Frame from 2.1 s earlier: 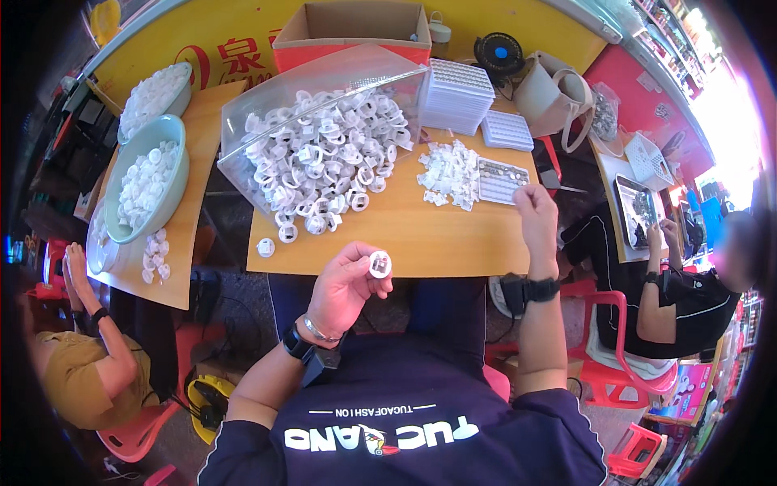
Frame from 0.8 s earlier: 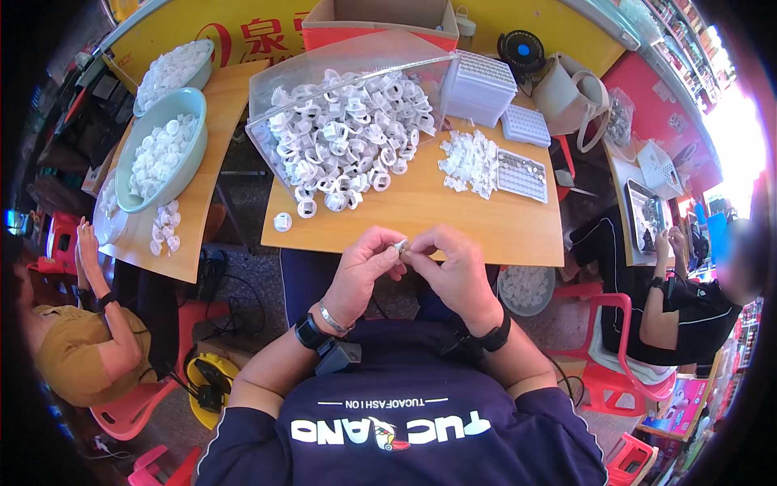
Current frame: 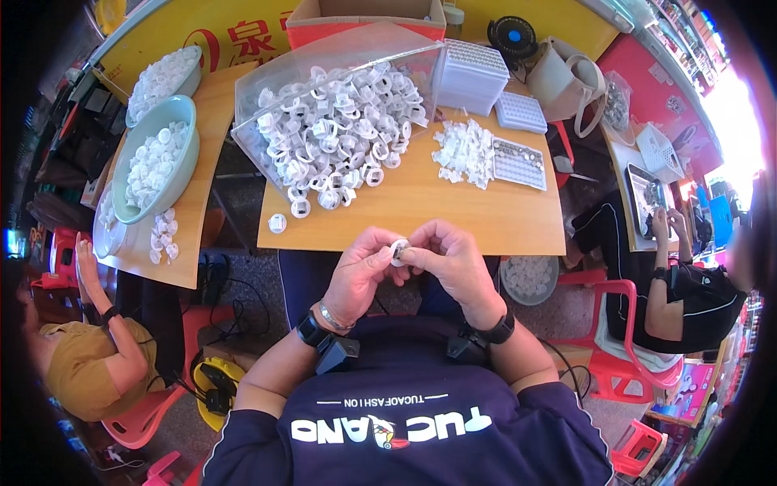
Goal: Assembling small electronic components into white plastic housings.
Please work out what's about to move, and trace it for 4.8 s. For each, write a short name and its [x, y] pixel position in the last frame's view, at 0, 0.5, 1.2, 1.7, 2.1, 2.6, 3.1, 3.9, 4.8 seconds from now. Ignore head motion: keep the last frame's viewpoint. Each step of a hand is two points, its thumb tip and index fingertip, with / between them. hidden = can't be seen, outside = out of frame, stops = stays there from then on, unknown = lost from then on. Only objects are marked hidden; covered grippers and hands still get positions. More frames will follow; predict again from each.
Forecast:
white plastic ring housing: [398, 252] [402, 248] [401, 254] [392, 247] [381, 241] [380, 238] [387, 246] [378, 246] [390, 244]
left hand: [387, 250]/[401, 245] [388, 243]/[405, 239] [390, 251]/[400, 249] [378, 243]/[390, 245] [364, 236]/[378, 237] [362, 233]/[377, 235] [366, 238]/[386, 239] [359, 241]/[377, 240] [378, 239]/[391, 238]
right hand: [406, 249]/[412, 246] [409, 247]/[413, 242] [407, 249]/[410, 248] [409, 237]/[410, 238] [449, 162]/[452, 155] [456, 158]/[458, 159] [406, 233]/[397, 230] [410, 229]/[406, 227] [399, 243]/[401, 239]

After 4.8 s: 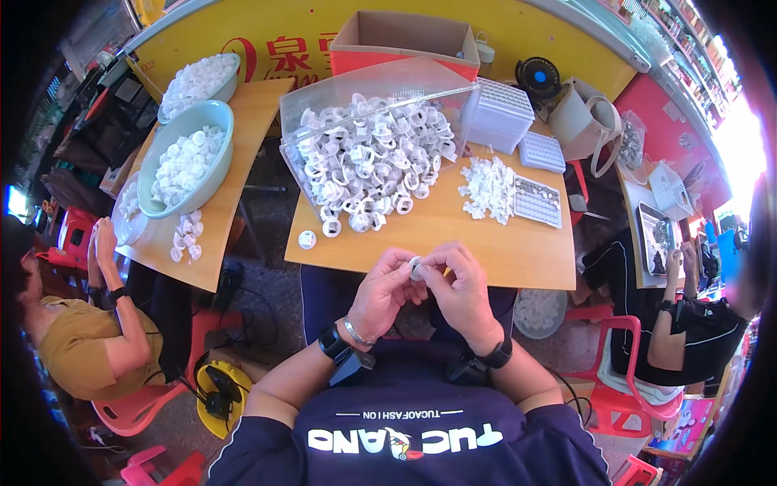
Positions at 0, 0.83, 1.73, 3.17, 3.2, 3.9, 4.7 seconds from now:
white plastic ring housing: [416, 269] [414, 267] [413, 267] [411, 261] [410, 262] [414, 258] [407, 251]
left hand: [405, 262]/[417, 263] [400, 261]/[413, 262] [400, 261]/[413, 261] [408, 261]/[416, 256] [408, 261]/[416, 257] [408, 263]/[416, 254] [408, 252]/[416, 242]
right hand: [425, 268]/[428, 264] [420, 266]/[423, 262] [419, 264]/[423, 262] [418, 262]/[420, 256] [417, 263]/[420, 257] [417, 261]/[420, 258] [413, 244]/[418, 245]

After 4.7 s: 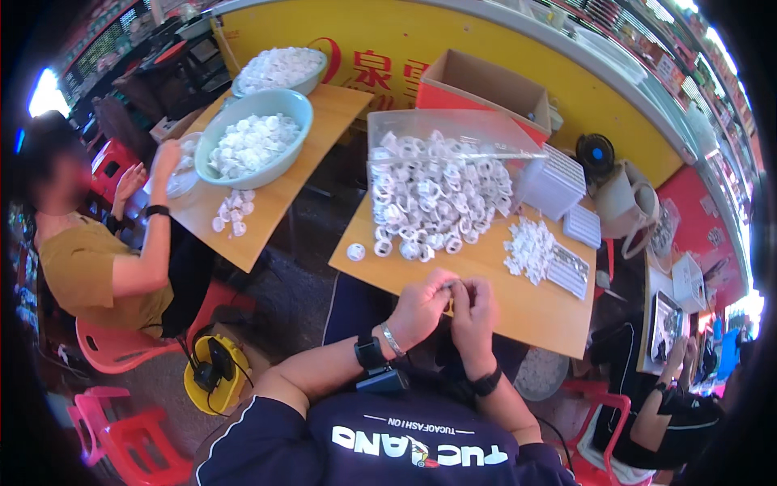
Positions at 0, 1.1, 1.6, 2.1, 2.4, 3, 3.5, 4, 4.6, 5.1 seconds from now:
left hand: [449, 291]/[457, 283] [450, 303]/[457, 295] [454, 303]/[458, 290] [455, 299]/[458, 285] [460, 299]/[461, 285] [457, 302]/[458, 285] [459, 308]/[460, 293] [450, 301]/[456, 287] [441, 285]/[455, 274] [453, 292]/[458, 283]
right hand: [455, 284]/[459, 287] [460, 303]/[462, 295] [464, 298]/[465, 291] [463, 298]/[463, 286] [466, 297]/[466, 286] [463, 301]/[464, 291] [453, 315]/[462, 301] [449, 313]/[459, 300] [453, 293]/[461, 288] [457, 291]/[461, 286]

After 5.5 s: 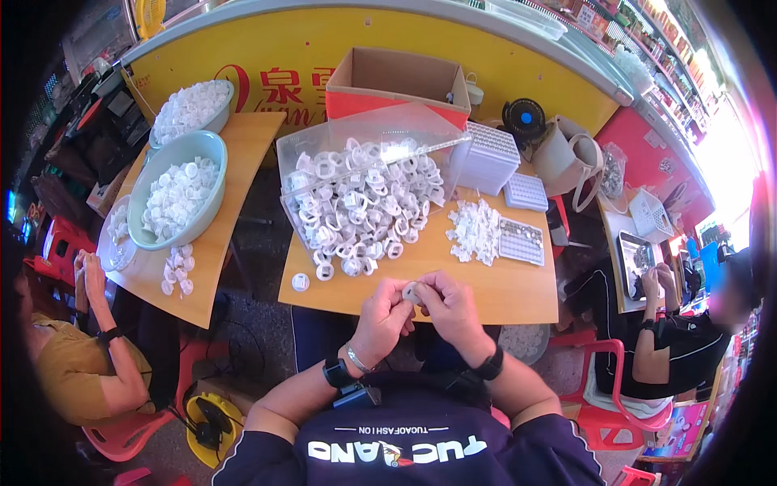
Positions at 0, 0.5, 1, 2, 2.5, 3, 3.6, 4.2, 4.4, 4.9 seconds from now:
white plastic ring housing: [412, 292] [459, 76] hidden hidden hidden hidden hidden hidden hidden hidden
white plastic ring housing: [395, 249] [395, 249] [395, 249] [408, 246] [429, 299] [429, 302] [402, 293] [386, 296] [393, 300] [411, 308]
silver button cell: hidden hidden hidden hidden hidden hidden hidden hidden [539, 244] [499, 272]
left hand: [408, 300]/[412, 286] [381, 291]/[386, 274] [378, 294]/[384, 283] [322, 294]/[330, 284] [412, 287]/[428, 284] [410, 295]/[424, 293] [386, 288]/[405, 283] [370, 291]/[391, 287] [373, 294]/[394, 293] [392, 304]/[411, 302]
right hand: [424, 284]/[421, 284] [475, 75]/[474, 73] [513, 221]/[513, 220] [414, 247]/[415, 242] [438, 291]/[432, 286] [437, 301]/[431, 296] [490, 263]/[490, 261] [542, 245]/[542, 243] [540, 245]/[542, 243] [520, 266]/[522, 261]

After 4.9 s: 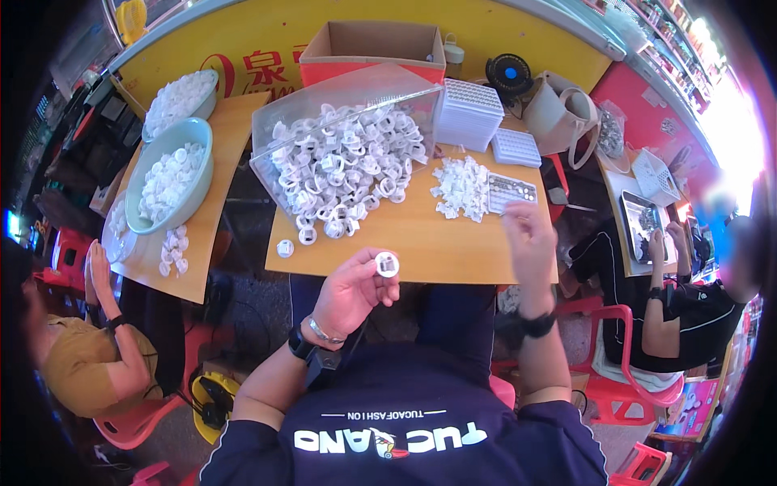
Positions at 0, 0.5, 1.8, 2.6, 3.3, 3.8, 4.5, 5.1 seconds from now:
white plastic ring housing: [386, 264] [392, 278] [388, 264] [388, 268] [406, 273] stops
silver button cell: [489, 229] [395, 278] hidden hidden hidden hidden hidden hidden
silver button cell: hidden hidden hidden [536, 196] [408, 273] [408, 278] [405, 277] hidden
left hand: [369, 262]/[390, 259] [380, 275]/[395, 273] [373, 258]/[393, 261] [373, 261]/[394, 265] [394, 268]/[410, 270] [398, 274]/[412, 274] [393, 271]/[407, 275] [397, 279]/[411, 273]
right hand: [508, 221]/[510, 215] [406, 282]/[407, 275] [536, 202]/[539, 198] [539, 199]/[540, 198] [416, 278]/[419, 272] [413, 282]/[416, 275] stops

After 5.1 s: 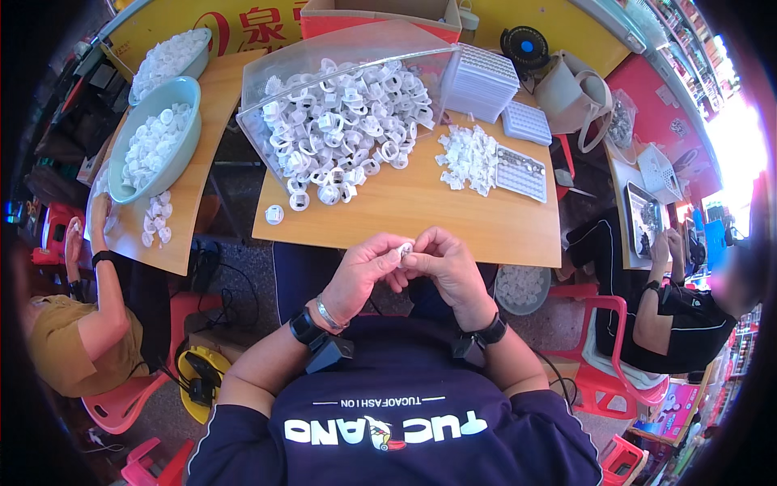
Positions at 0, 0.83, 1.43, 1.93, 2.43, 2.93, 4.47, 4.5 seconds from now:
white plastic ring housing: [406, 253] [398, 249] [399, 250] [385, 241] [375, 240] [389, 234] stops
small white plastic cover: hidden hidden hidden hidden [451, 179] [448, 208] [389, 234] [389, 234]
left hand: [396, 253]/[411, 247] [389, 245]/[405, 239] [387, 247]/[403, 239] [371, 239]/[389, 238] [358, 234]/[380, 238] [370, 228]/[393, 228] stops
right hand: [410, 255]/[416, 250] [406, 247]/[407, 245] [404, 247]/[403, 247] [403, 242]/[407, 238] [455, 188]/[462, 184] [461, 203]/[453, 207] [400, 233]/[398, 226] [400, 233]/[398, 227]

